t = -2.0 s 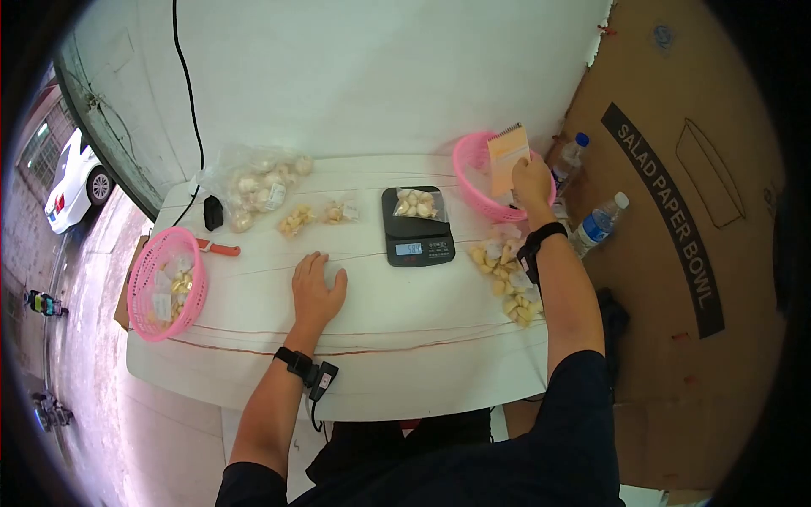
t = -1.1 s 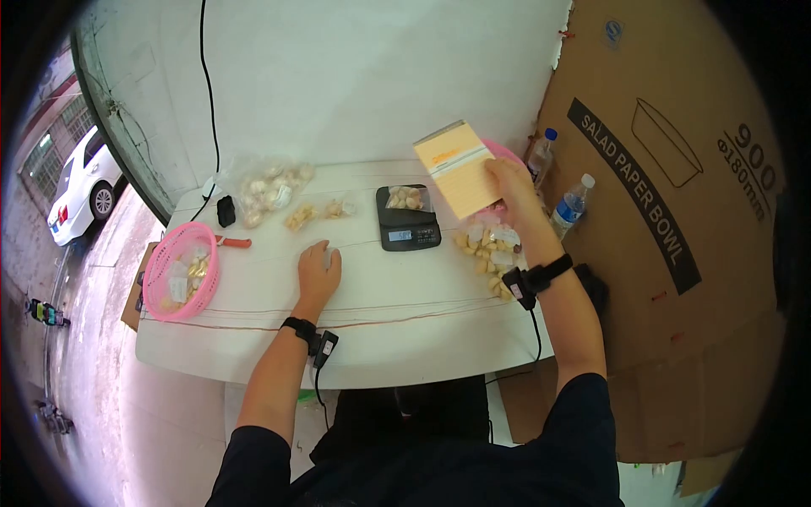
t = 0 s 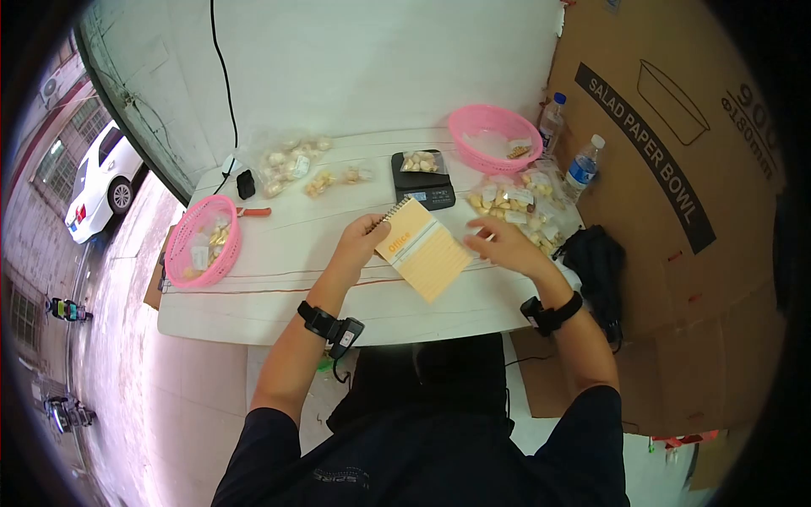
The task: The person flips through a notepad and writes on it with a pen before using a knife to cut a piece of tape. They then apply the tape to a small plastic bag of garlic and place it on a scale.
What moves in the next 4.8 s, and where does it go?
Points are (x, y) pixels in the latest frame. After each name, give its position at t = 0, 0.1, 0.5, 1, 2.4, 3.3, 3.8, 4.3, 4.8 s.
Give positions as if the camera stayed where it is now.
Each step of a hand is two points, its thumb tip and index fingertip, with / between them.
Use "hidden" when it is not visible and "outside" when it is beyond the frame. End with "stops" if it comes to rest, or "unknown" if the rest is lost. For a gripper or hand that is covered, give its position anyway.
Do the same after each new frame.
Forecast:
spiral notepad with yellow cover: (422, 248) (425, 254) (420, 266) (430, 272) (511, 245) (463, 242) (444, 244) stops
pen with clear barrel and black grip: hidden hidden hidden hidden hidden (556, 239) (551, 223) (543, 203) (447, 216)
pen cap with black clip: hidden hidden hidden hidden hidden hidden hidden (560, 213) (467, 230)
left hand: (388, 224)/(394, 223) (388, 223)/(394, 224) (388, 234)/(395, 239) (398, 241)/(402, 249) (410, 232)/(417, 229) (428, 269)/(419, 244) (433, 270)/(421, 242) (430, 264)/(414, 231) (447, 234)/(456, 231)
right hand: (470, 240)/(470, 232) (460, 260)/(457, 249) (454, 298)/(441, 264) (454, 250)/(451, 246) (442, 232)/(439, 235) (542, 249)/(559, 243) (568, 235)/(581, 230) (567, 212)/(560, 207) (479, 228)/(467, 211)

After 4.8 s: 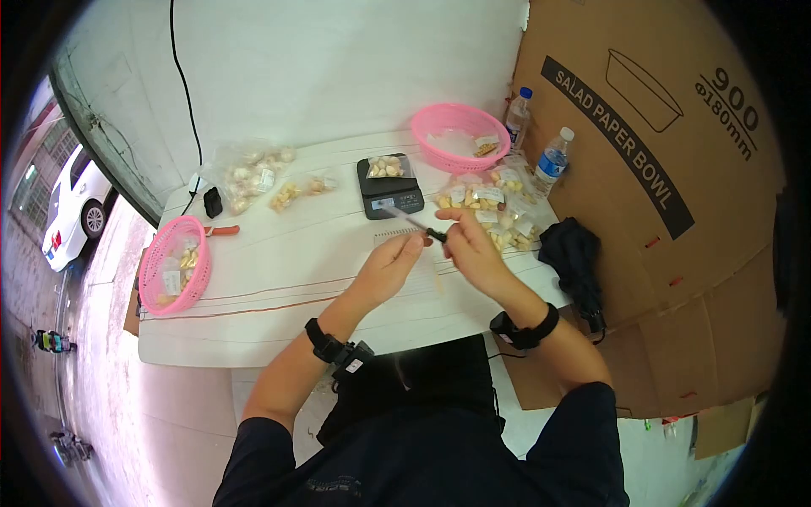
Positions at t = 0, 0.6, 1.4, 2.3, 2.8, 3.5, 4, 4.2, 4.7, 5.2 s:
pen with clear barrel and black grip: (416, 223) (432, 253) (551, 182) (504, 197) (486, 201) (438, 242) (433, 246) (431, 247) (441, 262) (481, 227)
pen cap with black clip: (437, 236) (428, 252) hidden hidden (379, 262) (384, 257) (380, 251) (381, 252) (376, 250) hidden
left hand: (417, 241)/(426, 236) (430, 262)/(429, 261) (382, 250)/(381, 269) (366, 204)/(367, 234) (398, 265)/(388, 270) (401, 270)/(391, 245) (393, 257)/(382, 235) (394, 256)/(382, 233) (392, 255)/(378, 233) (385, 254)/(380, 233)
right hand: (450, 233)/(436, 216) (429, 234)/(416, 246) (544, 166)/(523, 175) (491, 184)/(476, 191) (474, 189)/(464, 188) (426, 239)/(425, 232) (424, 252)/(421, 238) (424, 251)/(421, 238) (434, 266)/(428, 246) (474, 224)/(468, 208)

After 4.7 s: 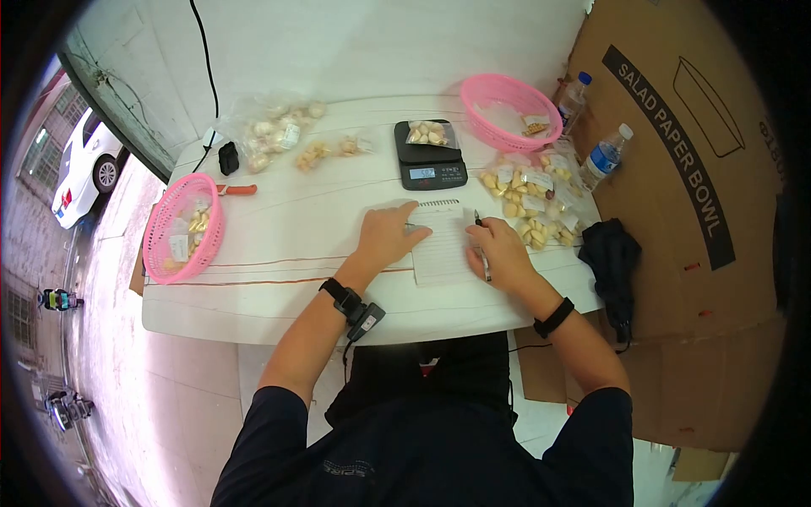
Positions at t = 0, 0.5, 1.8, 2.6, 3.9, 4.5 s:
pen with clear barrel and black grip: (483, 248) (531, 217) (491, 248) (499, 250) (501, 269) (489, 275)
pen cap with black clip: (412, 226) hidden (423, 251) (432, 260) stops
left hand: (429, 233)/(415, 206) (421, 231)/(417, 207) (436, 273)/(434, 236) (440, 286)/(444, 254) (443, 277)/(444, 249) (445, 276)/(445, 251)
right hand: (474, 252)/(471, 229) (524, 212)/(521, 195) (479, 231)/(481, 219) (485, 233)/(483, 223) (477, 256)/(473, 247) (463, 264)/(460, 255)

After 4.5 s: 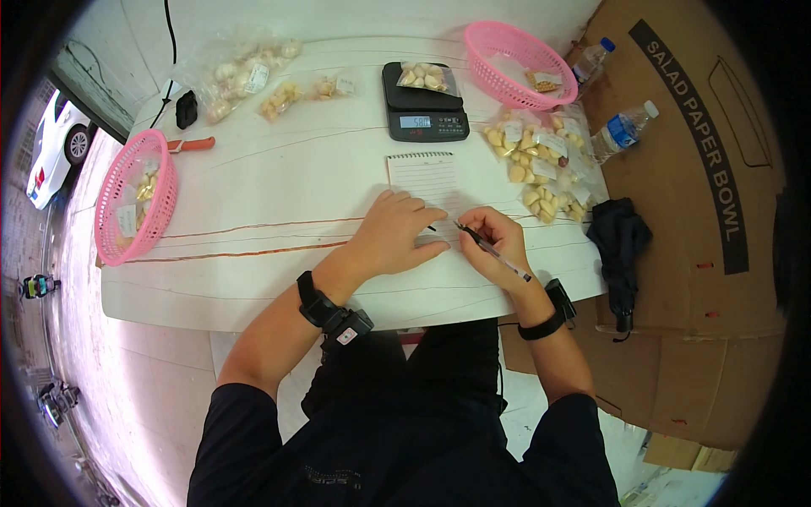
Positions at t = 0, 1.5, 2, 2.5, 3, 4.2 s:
pen cap with black clip: (432, 228) hidden (357, 193) stops
left hand: (441, 249)/(442, 218) (373, 177)/(375, 162) (438, 239)/(449, 203) (435, 243)/(446, 211) stops

